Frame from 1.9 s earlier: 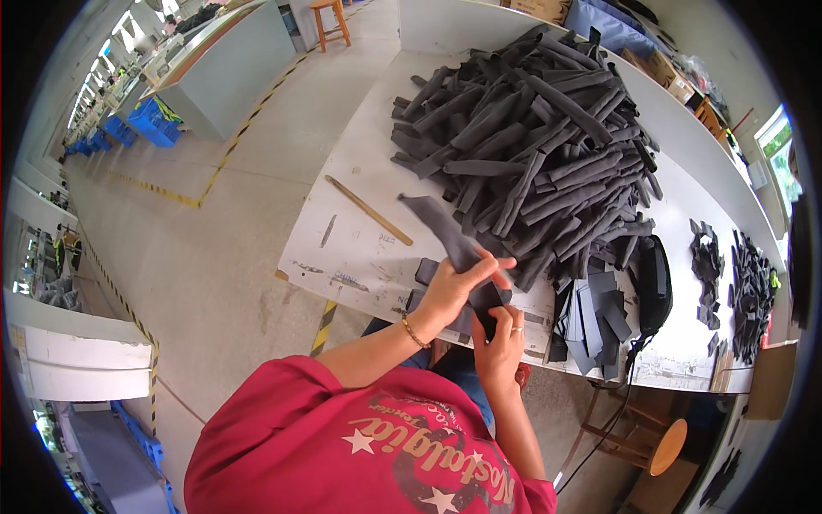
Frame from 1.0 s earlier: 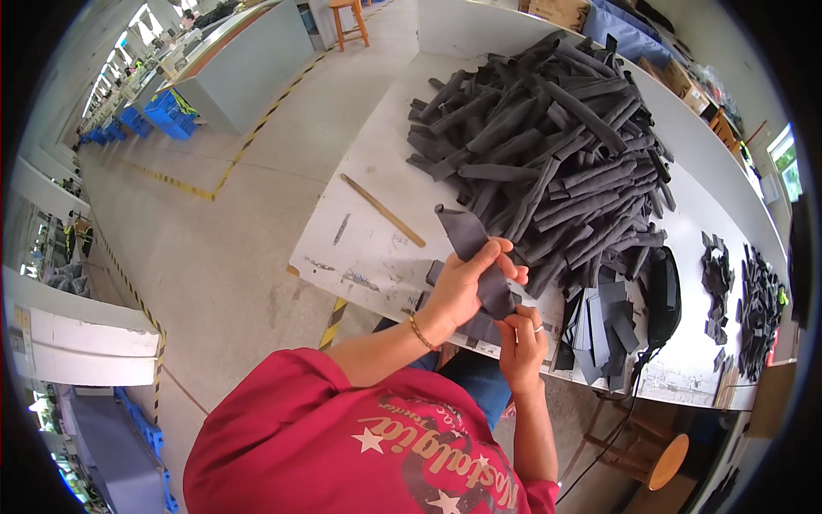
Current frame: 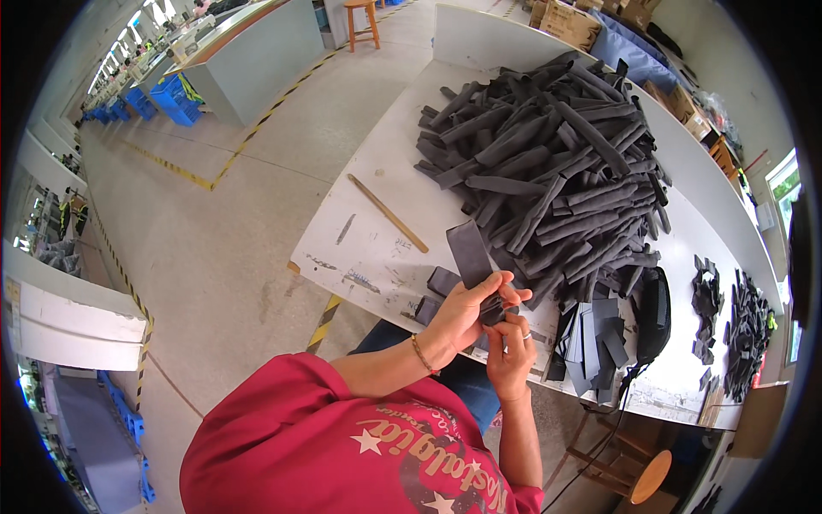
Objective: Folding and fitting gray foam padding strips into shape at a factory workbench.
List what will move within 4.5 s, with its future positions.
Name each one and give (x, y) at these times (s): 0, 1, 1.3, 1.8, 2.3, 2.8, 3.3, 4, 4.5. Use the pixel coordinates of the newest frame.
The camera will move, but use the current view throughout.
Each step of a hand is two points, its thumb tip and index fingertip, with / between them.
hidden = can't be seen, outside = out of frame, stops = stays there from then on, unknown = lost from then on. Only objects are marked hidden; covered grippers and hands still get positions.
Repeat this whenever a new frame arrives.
gray fabric sleeve: (478, 267) (465, 269) (465, 265) (463, 267) (467, 272) (494, 298) (476, 297) (451, 284) (451, 284)
gray fabric sleeve: (537, 212) (537, 212) (537, 212) (537, 212) (537, 212) (537, 212) (537, 212) (537, 216) (505, 243)
left hand: (494, 273)/(506, 278) (471, 251)/(493, 252) (466, 249)/(487, 249) (470, 256)/(489, 261) (473, 255)/(493, 259) (430, 240)/(441, 238) (447, 260)/(451, 254) (520, 221)/(518, 214) (504, 242)/(503, 245)
right hand: (490, 327)/(497, 328) (503, 317)/(506, 318) (496, 311)/(498, 306) (491, 309)/(499, 313) (512, 310)/(506, 310) (538, 312)/(532, 319) (516, 309)/(516, 315) (585, 341)/(595, 333) (589, 345)/(595, 343)

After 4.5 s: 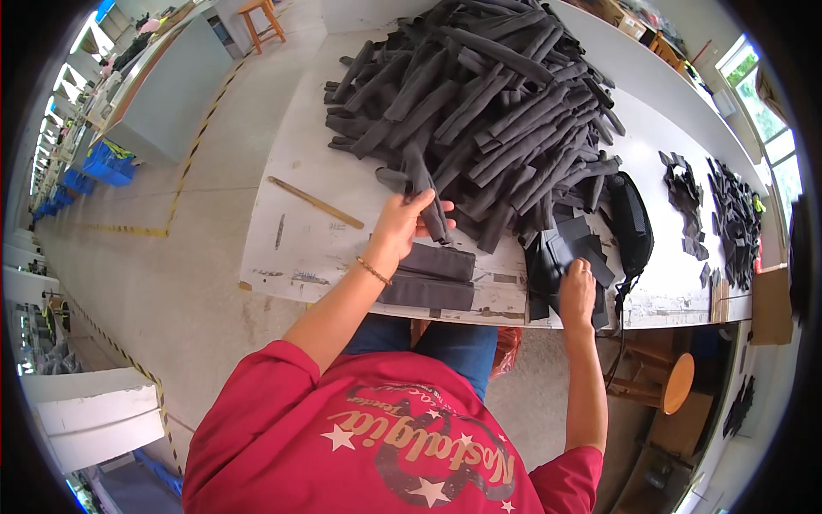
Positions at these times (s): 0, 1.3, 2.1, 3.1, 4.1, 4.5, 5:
gray fabric sleeve: (425, 195) (465, 225) (414, 217) (394, 218) (398, 225) stops
gray fabric sleeve: (392, 179) (400, 220) stops
flat dark padding strip: (560, 254) (505, 280) (476, 276) hidden hidden hidden hidden
left hand: (435, 192)/(436, 196) (479, 233)/(475, 211) (476, 230)/(487, 236) (459, 237)/(474, 250) (436, 224)/(460, 222) stops
right hand: (567, 272)/(573, 267) (513, 301)/(518, 280) (464, 274)/(480, 257) (455, 275)/(456, 268) (461, 283)/(467, 281) stops

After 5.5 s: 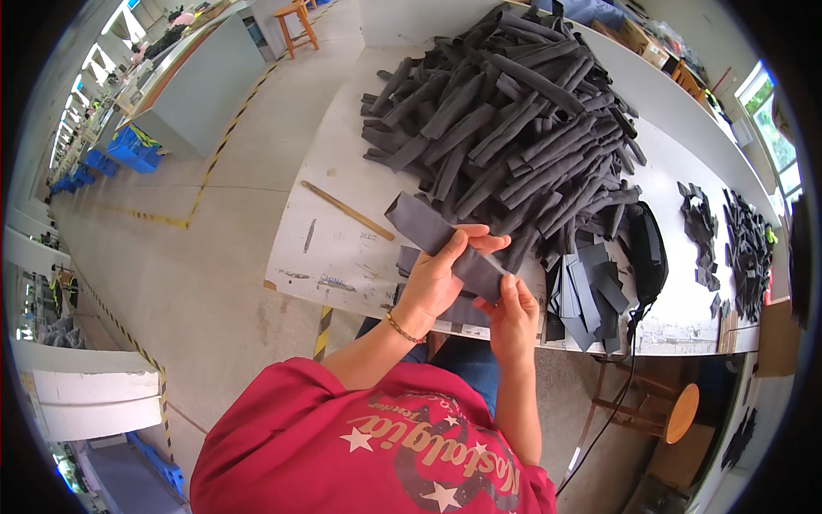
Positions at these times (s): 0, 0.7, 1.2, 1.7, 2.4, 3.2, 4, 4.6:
gray fabric sleeve: (447, 245) (439, 305) (455, 312) stops
gray fabric sleeve: (440, 236) (440, 236) (440, 236) (438, 234) (452, 243) (468, 239) (455, 236) (455, 237)
flat dark padding strip: hidden hidden (580, 275) (598, 278) (503, 295) (502, 295) (521, 298) (511, 300)
left hand: (457, 232)/(482, 228) (417, 283)/(415, 276) (431, 228)/(423, 239) (430, 231)/(432, 223) (456, 230)/(456, 228) (473, 251)/(482, 246) (461, 238)/(470, 237) (464, 233)/(470, 233)
right hand: (510, 279)/(499, 280) (495, 312)/(501, 315) (585, 293)/(589, 292) (594, 297)/(599, 292) (477, 300)/(490, 279) (499, 287)/(504, 275) (508, 295)/(524, 273) (502, 314)/(518, 290)

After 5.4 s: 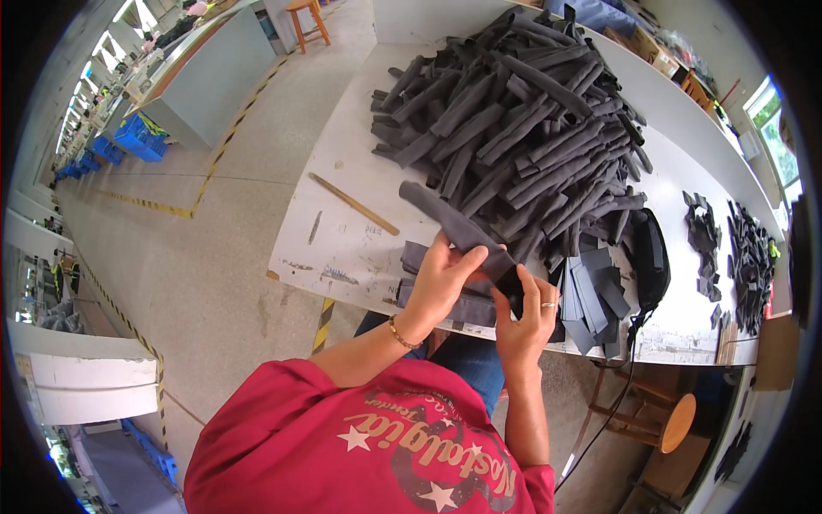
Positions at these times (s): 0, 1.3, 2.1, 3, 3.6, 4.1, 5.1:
gray fabric sleeve: (456, 227) (443, 228) (444, 244) (451, 263) (450, 266) (453, 260) (451, 257)
flat dark padding strip: (512, 289) (484, 309) hidden hidden hidden hidden hidden
left hand: (485, 248)/(483, 233) (487, 264)/(500, 274) (465, 249)/(485, 257) (453, 218)/(461, 228) (427, 206)/(452, 223) (447, 217)/(469, 231) (434, 221)/(454, 221)
right hand: (502, 291)/(519, 270) (477, 300)/(484, 295) (477, 305)/(486, 305) (474, 320)/(484, 319) (472, 321)/(482, 320) (475, 318)/(486, 318) (504, 284)/(499, 284)

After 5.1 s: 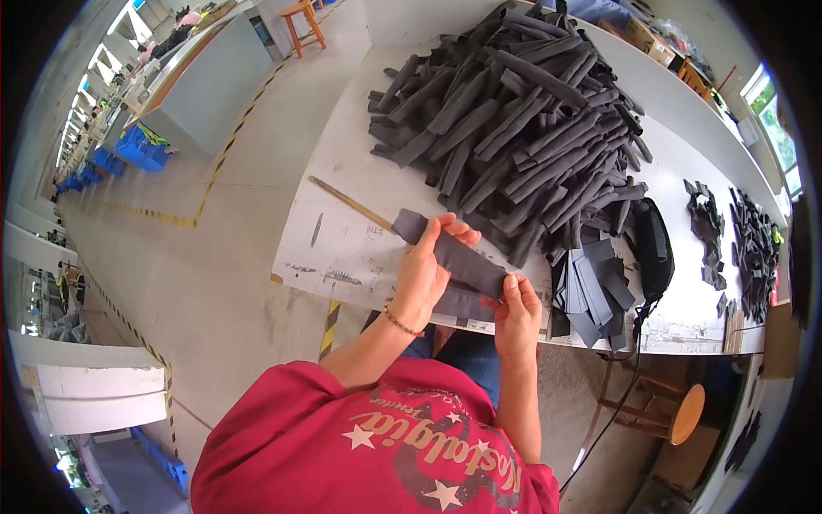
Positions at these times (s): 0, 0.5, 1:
left hand: (433, 219)/(454, 218) (432, 222)/(453, 224) (425, 251)/(424, 242)

